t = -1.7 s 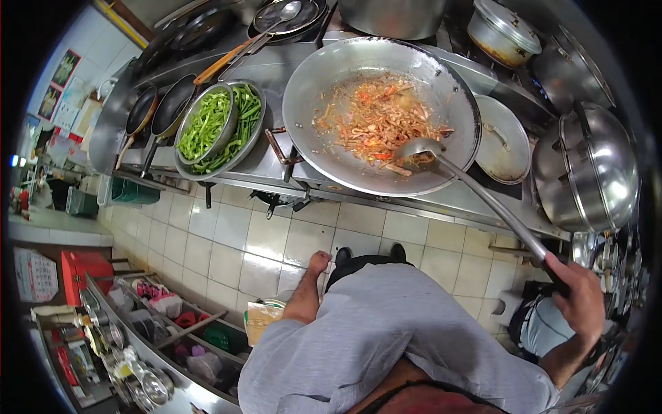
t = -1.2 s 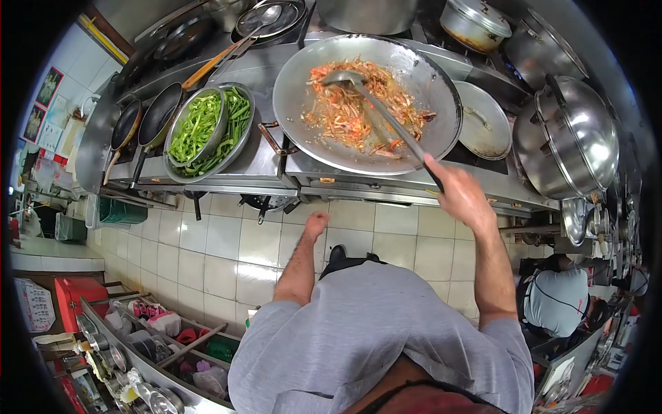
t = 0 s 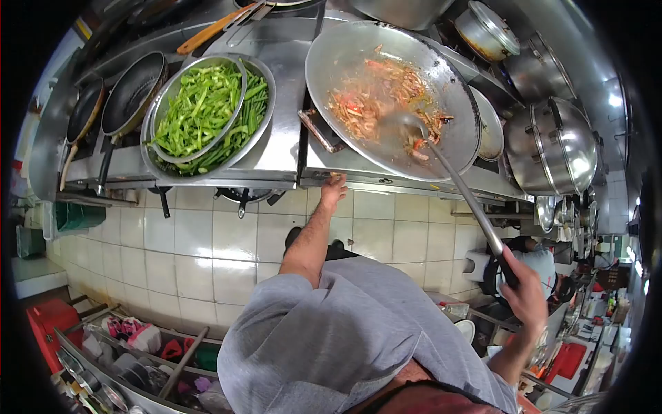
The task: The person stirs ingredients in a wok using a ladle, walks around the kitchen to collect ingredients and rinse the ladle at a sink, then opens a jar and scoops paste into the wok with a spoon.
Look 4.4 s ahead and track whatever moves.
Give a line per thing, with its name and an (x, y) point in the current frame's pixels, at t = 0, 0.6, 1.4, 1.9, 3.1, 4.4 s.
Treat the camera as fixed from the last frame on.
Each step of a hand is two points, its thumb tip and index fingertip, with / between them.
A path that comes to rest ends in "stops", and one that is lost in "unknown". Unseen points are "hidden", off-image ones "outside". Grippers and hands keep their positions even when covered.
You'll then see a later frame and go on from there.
long metal ladle with dark handle: (458, 183) (433, 129) (438, 170) (422, 114) (460, 137) (422, 132)
left hand: (345, 177)/(342, 176) (343, 170)/(343, 172) (343, 169)/(342, 171) (334, 194)/(328, 195) (253, 215)/(251, 216) (249, 223)/(244, 226)
right hand: (506, 288)/(508, 247) (451, 185)/(458, 156) (478, 260)/(484, 223) (449, 179)/(453, 150) (460, 232)/(471, 201) (430, 234)/(444, 201)

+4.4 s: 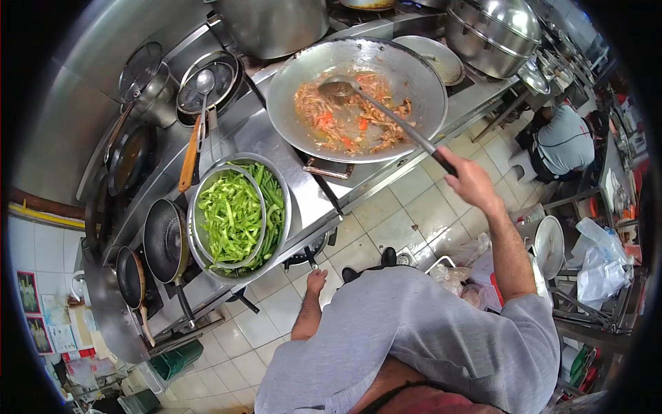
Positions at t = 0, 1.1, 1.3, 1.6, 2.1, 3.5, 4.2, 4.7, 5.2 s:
long metal ladle with dark handle: (391, 115) (464, 137) (407, 100) (396, 85) (437, 175) (388, 148) (354, 145) (386, 218) (391, 269)
left hand: (326, 270)/(324, 275) (336, 259)/(334, 267) (339, 258)/(336, 261) (328, 279)/(326, 284) (306, 278)/(305, 282) (318, 274)/(317, 277) (293, 280)/(291, 278) (307, 288)/(302, 288) (365, 323)/(364, 315)
right hand: (454, 179)/(445, 149) (547, 191)/(525, 162) (476, 148)/(457, 128) (439, 135)/(432, 114) (526, 284)/(516, 237) (427, 240)/(430, 205) (404, 212)/(392, 187) (383, 269)/(388, 242) outside

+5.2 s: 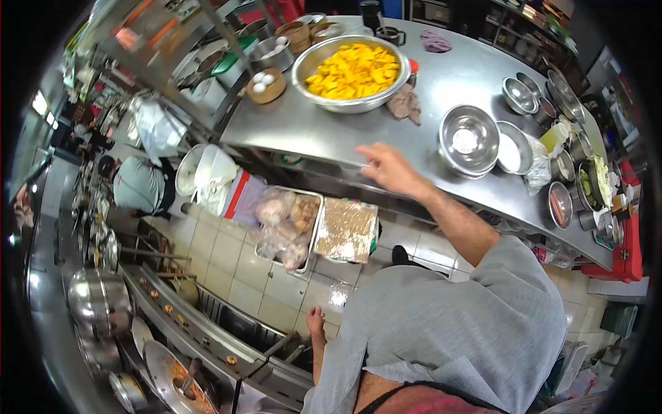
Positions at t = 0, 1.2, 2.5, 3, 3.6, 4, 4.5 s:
glass jar of dark paste: (411, 77) (418, 108) (416, 137) (412, 133) (411, 131) (407, 127) (426, 137)
red jar lid: (413, 66) (422, 85) (430, 108) (425, 115) (442, 100) (448, 101) (448, 101)
left hand: (319, 306)/(318, 306) (405, 141)/(387, 122) (427, 129)/(433, 100) (432, 126)/(416, 95) (431, 129)/(418, 92) (429, 124)/(419, 90) (452, 141)/(447, 107)
right hand: (366, 169)/(359, 150) (422, 94)/(425, 87) (444, 106)/(427, 94) (439, 109)/(420, 95) (444, 92)/(439, 79) (439, 110)/(436, 107) (462, 121)/(466, 121)

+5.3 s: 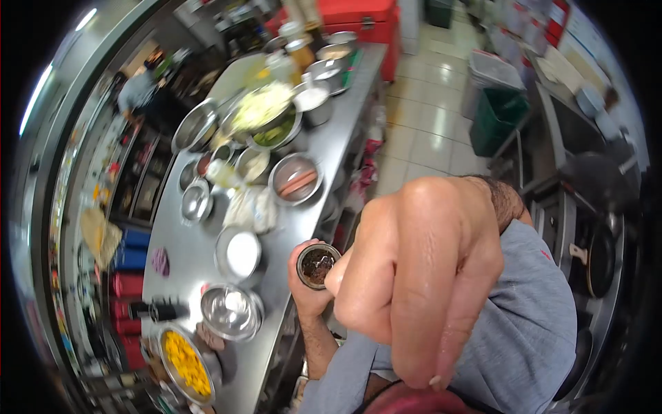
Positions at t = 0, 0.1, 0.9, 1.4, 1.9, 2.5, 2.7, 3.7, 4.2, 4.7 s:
glass jar of dark paste: (318, 266) (357, 236) (459, 79) (489, 53) (534, 54) (546, 66) (543, 63) (533, 56) (531, 51) (500, 33)
metal spoon: hidden hidden hidden hidden hidden hidden hidden (619, 110) (597, 146) (606, 170)
left hand: (352, 278)/(309, 244) (386, 252)/(351, 213) (470, 94)/(458, 73) (497, 64)/(489, 49) (540, 63)/(533, 52) (550, 74)/(545, 66) (548, 72)/(542, 64) (539, 65)/(531, 56) (536, 59)/(530, 52) (508, 39)/(498, 33)
right hand: (455, 389)/(432, 388) (552, 306)/(540, 300) (588, 121)/(591, 125) (595, 137)/(596, 139) (621, 177)/(623, 190) (621, 173)/(623, 181) (620, 178)/(624, 186) (623, 107)/(624, 111) (595, 140)/(596, 142) (613, 165)/(613, 166)

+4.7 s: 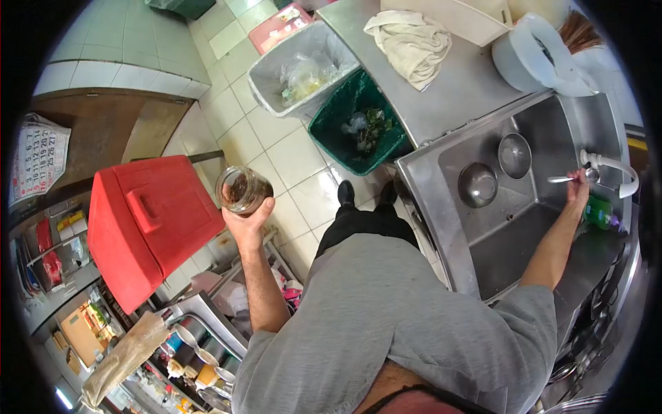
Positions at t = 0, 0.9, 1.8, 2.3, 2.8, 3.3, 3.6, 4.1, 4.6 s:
glass jar of dark paste: (244, 191) (370, 179) (375, 178) (355, 178) (356, 170) (390, 174) (399, 172) (383, 176) (370, 186)
metal spoon: (568, 179) (581, 180) (552, 185) (529, 187) (586, 210) (603, 224) (601, 225) (569, 201) (548, 188)
left hand: (273, 198)/(242, 176) (396, 199)/(363, 148) (398, 202)/(367, 156) (382, 201)/(348, 159) (381, 194)/(349, 151) (409, 199)/(384, 154) (418, 197)/(393, 153) (406, 203)/(377, 156) (392, 209)/(363, 166)
right hand: (582, 168)/(582, 168) (589, 169)/(589, 172) (575, 166)/(570, 167) (544, 172)/(544, 167) (599, 214)/(603, 211) (622, 228)/(619, 220) (621, 223)/(617, 219) (585, 192)/(586, 187) (566, 174)/(565, 169)

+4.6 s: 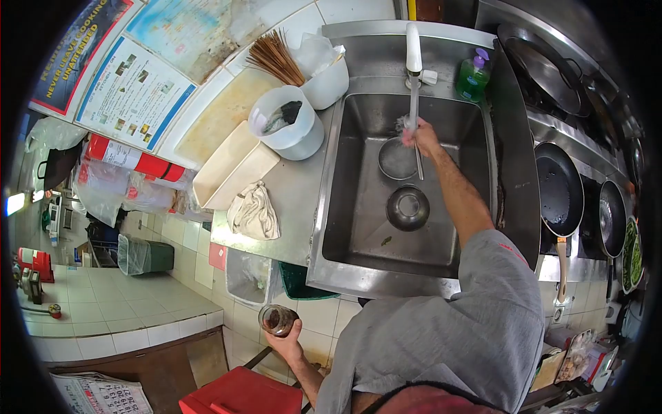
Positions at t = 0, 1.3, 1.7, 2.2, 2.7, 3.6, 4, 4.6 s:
glass jar of dark paste: (278, 320) (280, 309) (279, 307) (277, 312) (285, 299) (479, 362) (567, 370) (609, 342)
metal spoon: (417, 151) (412, 146) (410, 147) (438, 82) (392, 179) (522, 367) (558, 393) (593, 374)
left hand: (299, 320)/(271, 313) (302, 310)/(272, 301) (300, 308)/(272, 299) (300, 311)/(269, 302) (311, 305)/(280, 286) (475, 376)/(484, 353) (557, 383)/(574, 362) (603, 352)/(614, 334)
right hand: (410, 123)/(407, 121) (402, 119)/(399, 122) (403, 134)/(404, 136) (429, 75)/(435, 69) (386, 183)/(386, 183) (514, 378)/(518, 371) (547, 404)/(553, 396) (591, 375)/(593, 371)

